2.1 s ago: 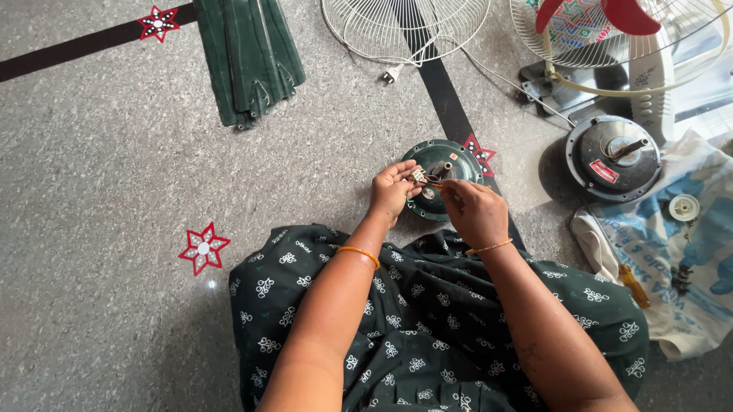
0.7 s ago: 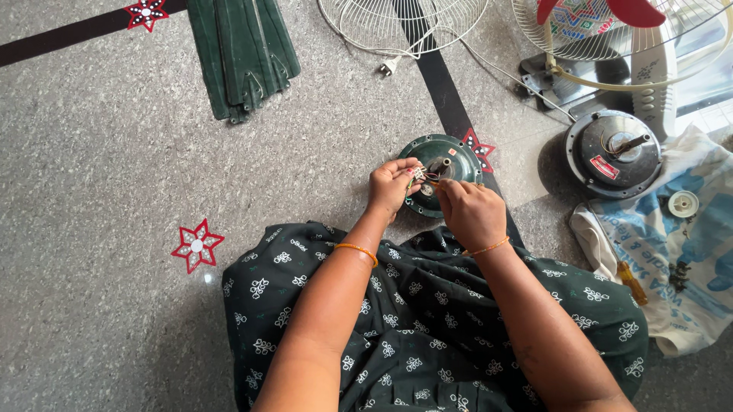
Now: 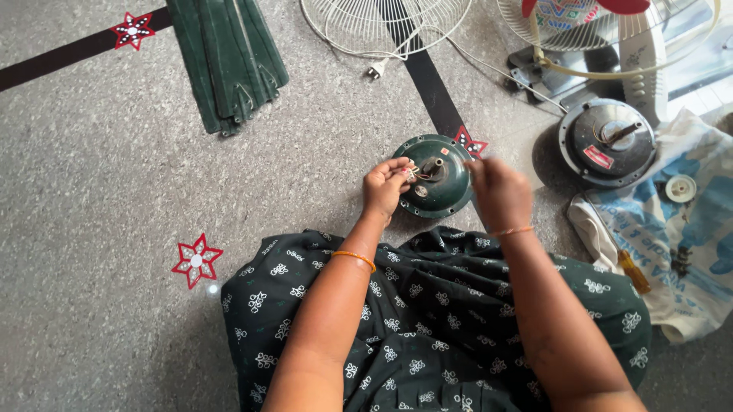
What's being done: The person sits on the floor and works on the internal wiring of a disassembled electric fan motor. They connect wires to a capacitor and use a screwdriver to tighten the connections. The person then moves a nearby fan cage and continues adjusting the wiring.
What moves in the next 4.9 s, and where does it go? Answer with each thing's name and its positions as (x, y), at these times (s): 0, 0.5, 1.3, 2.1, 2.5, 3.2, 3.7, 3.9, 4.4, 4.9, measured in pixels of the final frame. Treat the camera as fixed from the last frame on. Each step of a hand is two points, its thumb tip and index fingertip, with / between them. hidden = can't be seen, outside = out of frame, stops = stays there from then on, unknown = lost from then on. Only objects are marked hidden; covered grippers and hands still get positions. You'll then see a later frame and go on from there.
green ceiling fan motor: (432, 176) (431, 183) (413, 181) (413, 175) (418, 178) stops
silver cylindrical capacitor: hidden hidden hidden hidden (434, 192) (411, 168) (428, 176) (431, 180) (476, 164) (466, 173)
small orange-handled screwdriver: (472, 164) (495, 202) hidden (480, 208) stops
left hand: (406, 171)/(408, 161) (406, 173)/(379, 141) (409, 181)/(391, 158) (426, 179)/(418, 173) (411, 181)/(414, 175) (411, 169)/(407, 165) (425, 184)/(424, 171) (429, 189)/(428, 170) (405, 181)/(406, 175) (401, 168)/(394, 157)
right hand: (471, 164)/(479, 175) (492, 202)/(509, 197) (433, 149)/(431, 137) (442, 151)/(443, 143) (451, 192)/(457, 184) (431, 205)/(438, 190) (432, 192)/(443, 169) (433, 185)/(435, 173) (463, 172)/(472, 166) (455, 185)/(462, 175)

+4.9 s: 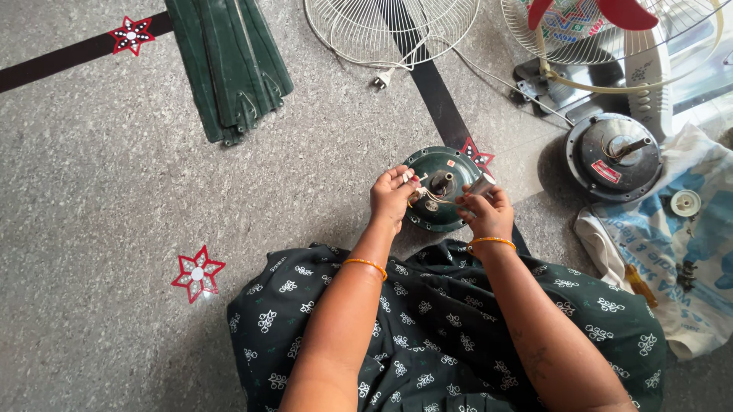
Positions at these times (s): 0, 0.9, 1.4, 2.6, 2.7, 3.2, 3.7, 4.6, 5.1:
silver cylindrical capacitor: (481, 185) (472, 197) (469, 193) (443, 168) (440, 170) (438, 173) (438, 171) (427, 177) (428, 190)
left hand: (416, 179)/(407, 167) (420, 180)/(421, 167) (428, 185)/(426, 166) (429, 188)/(424, 172) (431, 188)/(423, 171) (430, 185)/(421, 169) (431, 185)/(424, 171) (428, 180)/(425, 169) (432, 186)/(425, 168)
right hand: (471, 198)/(478, 187) (455, 204)/(466, 192) (454, 200)/(465, 189) (446, 175)/(437, 160) (448, 176)/(435, 164) (449, 179)/(431, 170) (447, 175)/(450, 164) (445, 183)/(440, 168) (462, 224)/(475, 190)

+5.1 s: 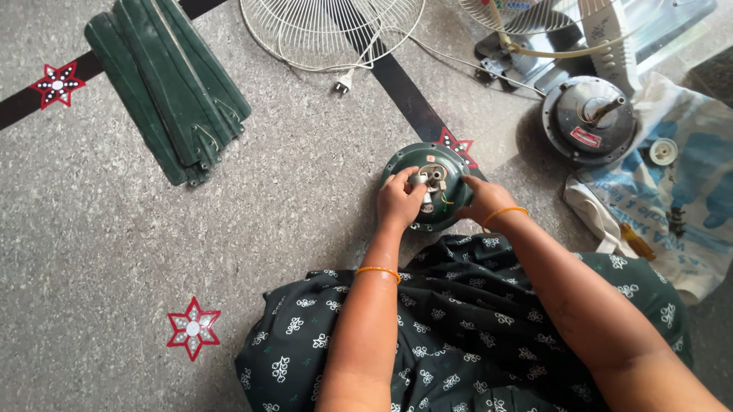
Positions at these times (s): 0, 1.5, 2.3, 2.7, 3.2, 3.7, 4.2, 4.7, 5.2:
green ceiling fan motor: (427, 188) (423, 185) (419, 179) (422, 178) (428, 175) (424, 174) (419, 176) stops
silver cylindrical capacitor: (423, 191) (403, 183) (429, 184) (420, 183) (420, 183) (414, 176) stops
left hand: (426, 186)/(415, 168) (416, 191)/(399, 178) (452, 201)/(413, 158) (430, 191)/(413, 160) (428, 191)/(419, 158) (423, 192)/(407, 158) (420, 195)/(404, 163) stops
right hand: (461, 217)/(468, 180) (616, 191)/(617, 191) (451, 184)/(449, 181) (440, 178)/(437, 172) (455, 164)/(450, 160) (434, 181)/(435, 174) (428, 182)/(440, 177) stops

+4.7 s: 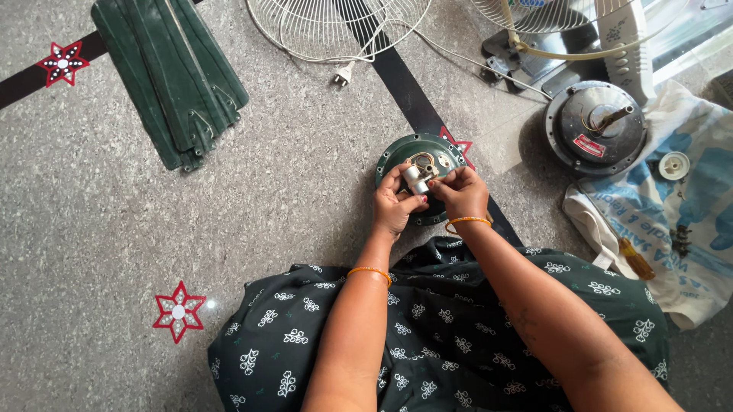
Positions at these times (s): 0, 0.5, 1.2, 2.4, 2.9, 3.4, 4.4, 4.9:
small orange-handled screwdriver: (480, 207) (480, 207) (480, 207) (480, 207) (480, 207) (480, 207) (454, 191) (458, 190)
left hand: (423, 197)/(411, 165) (422, 197)/(409, 166) (421, 196)/(413, 163) (428, 191)/(407, 159) (431, 194)/(410, 163) (432, 193)/(412, 164) stops
right hand: (434, 183)/(447, 179) (430, 182)/(444, 180) (430, 182)/(434, 178) (429, 175)/(437, 174) (436, 175)/(439, 172) (479, 173)/(492, 172) (457, 199)/(461, 196) (459, 199)/(464, 193)

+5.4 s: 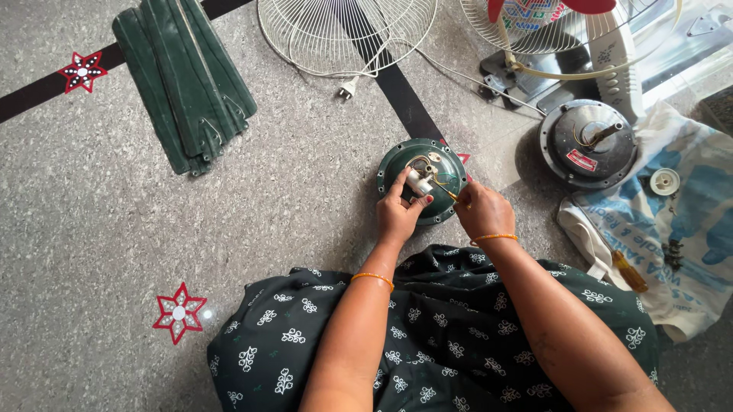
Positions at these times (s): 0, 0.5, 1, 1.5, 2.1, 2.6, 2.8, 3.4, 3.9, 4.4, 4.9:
right hand: (457, 204)/(464, 200) (455, 203)/(461, 199) (454, 204)/(462, 200) (452, 205)/(460, 201) (455, 193)/(462, 197) (447, 187)/(456, 197) (447, 201)/(454, 197) (449, 203)/(454, 197) (445, 201)/(450, 196) stops

